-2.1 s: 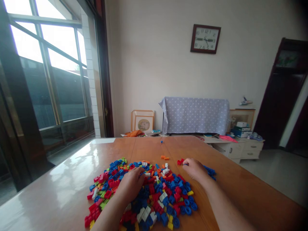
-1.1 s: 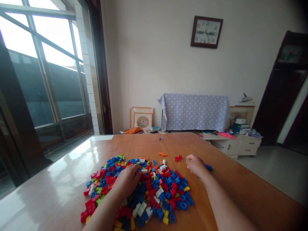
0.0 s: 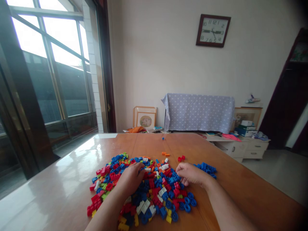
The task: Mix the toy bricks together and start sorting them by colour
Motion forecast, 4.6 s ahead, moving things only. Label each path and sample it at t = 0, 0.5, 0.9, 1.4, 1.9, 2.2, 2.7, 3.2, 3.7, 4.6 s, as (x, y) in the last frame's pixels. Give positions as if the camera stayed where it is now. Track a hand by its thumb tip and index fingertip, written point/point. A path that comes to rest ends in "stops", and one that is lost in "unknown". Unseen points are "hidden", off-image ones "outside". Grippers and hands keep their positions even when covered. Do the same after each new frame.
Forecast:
small orange brick: hidden (165, 160) (165, 160) (165, 159) (163, 156) stops
small white brick: hidden hidden hidden hidden hidden hidden hidden hidden (147, 160) (158, 168)
left hand: (144, 170)/(146, 170) (145, 170)/(146, 170) (145, 170)/(146, 171) (144, 171)/(145, 172) (143, 171)/(144, 171) (142, 168)/(142, 169) (141, 168)/(142, 169) (137, 169)/(138, 170) (137, 174)/(138, 173) (138, 175)/(139, 174)
right hand: (178, 175)/(177, 174) (177, 174)/(177, 175) (173, 171)/(171, 173) (171, 162)/(166, 159) (167, 161)/(163, 160) (163, 160)/(162, 162) (163, 157)/(164, 157) (165, 155)/(163, 154) (150, 163)/(148, 163) (163, 172)/(160, 174)

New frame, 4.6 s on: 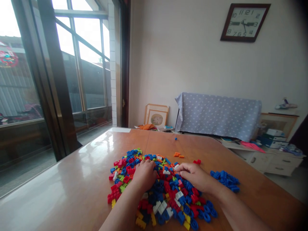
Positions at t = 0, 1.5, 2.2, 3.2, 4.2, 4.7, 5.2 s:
blue brick: hidden (206, 182) (224, 171) hidden hidden hidden hidden
blue brick: hidden hidden hidden (199, 177) (209, 172) (214, 169) (213, 168)
left hand: (155, 171)/(155, 171) (167, 172)/(167, 167) stops
right hand: (181, 173)/(177, 175) (209, 189)/(206, 184) (222, 175)/(221, 173) (204, 184)/(199, 181) unknown

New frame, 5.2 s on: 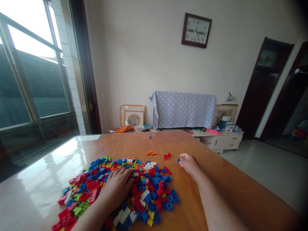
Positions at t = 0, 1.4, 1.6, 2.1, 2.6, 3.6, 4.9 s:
left hand: (133, 178)/(134, 172) (135, 179)/(136, 181) (135, 179)/(139, 179) (141, 186)/(145, 178) (127, 178)/(126, 180) (122, 180)/(122, 177) (126, 178)/(130, 172)
right hand: (181, 159)/(179, 157) (166, 176)/(165, 177) (162, 180)/(160, 179) (153, 182)/(155, 179) (156, 181)/(157, 179) (157, 180)/(158, 179) (158, 178)/(158, 178)

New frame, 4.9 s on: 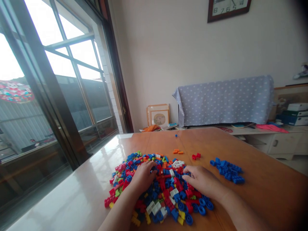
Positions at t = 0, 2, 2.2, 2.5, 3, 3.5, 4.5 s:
blue brick: (155, 167) (228, 160) (228, 160) hidden hidden hidden hidden
left hand: (155, 171)/(158, 166) (160, 168)/(160, 169) (159, 168)/(160, 167) (158, 171)/(160, 169) (161, 175)/(171, 168) (164, 175)/(171, 174) (163, 167)/(165, 169)
right hand: (185, 176)/(186, 177) (228, 161)/(229, 158) (228, 160)/(229, 158) (226, 157)/(227, 158) (202, 157)/(199, 159) (199, 158)/(197, 161) (188, 164)/(186, 166)

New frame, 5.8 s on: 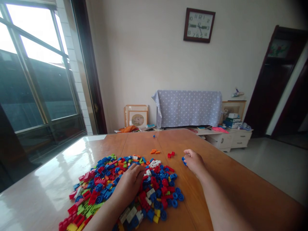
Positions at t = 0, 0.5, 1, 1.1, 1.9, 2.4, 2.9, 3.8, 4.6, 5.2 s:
blue brick: hidden hidden hidden hidden (177, 153) (190, 157) (187, 157) hidden hidden hidden
left hand: (145, 171)/(146, 175) (142, 176)/(146, 171) (142, 177)/(146, 170) (143, 177)/(147, 170) (147, 176)/(148, 164) (141, 172)/(141, 166) (137, 170)/(139, 166) (143, 179)/(144, 182) (137, 185)/(142, 184) (138, 182)/(144, 180)

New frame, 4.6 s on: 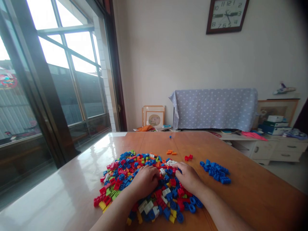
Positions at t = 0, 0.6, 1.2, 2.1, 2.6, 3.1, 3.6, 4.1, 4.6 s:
small red brick: hidden (159, 174) (167, 166) (188, 157) (189, 157) (187, 157) hidden hidden hidden
flat red brick: hidden hidden hidden hidden hidden hidden hidden (158, 150) (150, 156)
left hand: (154, 180)/(159, 180) (155, 177)/(160, 176) (162, 177)/(167, 166) (159, 173)/(163, 171) (159, 174)/(160, 175) (158, 178)/(160, 177) (157, 179)/(157, 179) (152, 171)/(152, 172) (152, 171)/(152, 172)
right hand: (177, 171)/(171, 168) (175, 170)/(170, 168) (168, 174)/(166, 171) (188, 163)/(186, 161) (189, 164)/(188, 162) (186, 161)/(185, 160) (170, 156)/(169, 155) (159, 152)/(159, 153) (153, 158)/(150, 158)

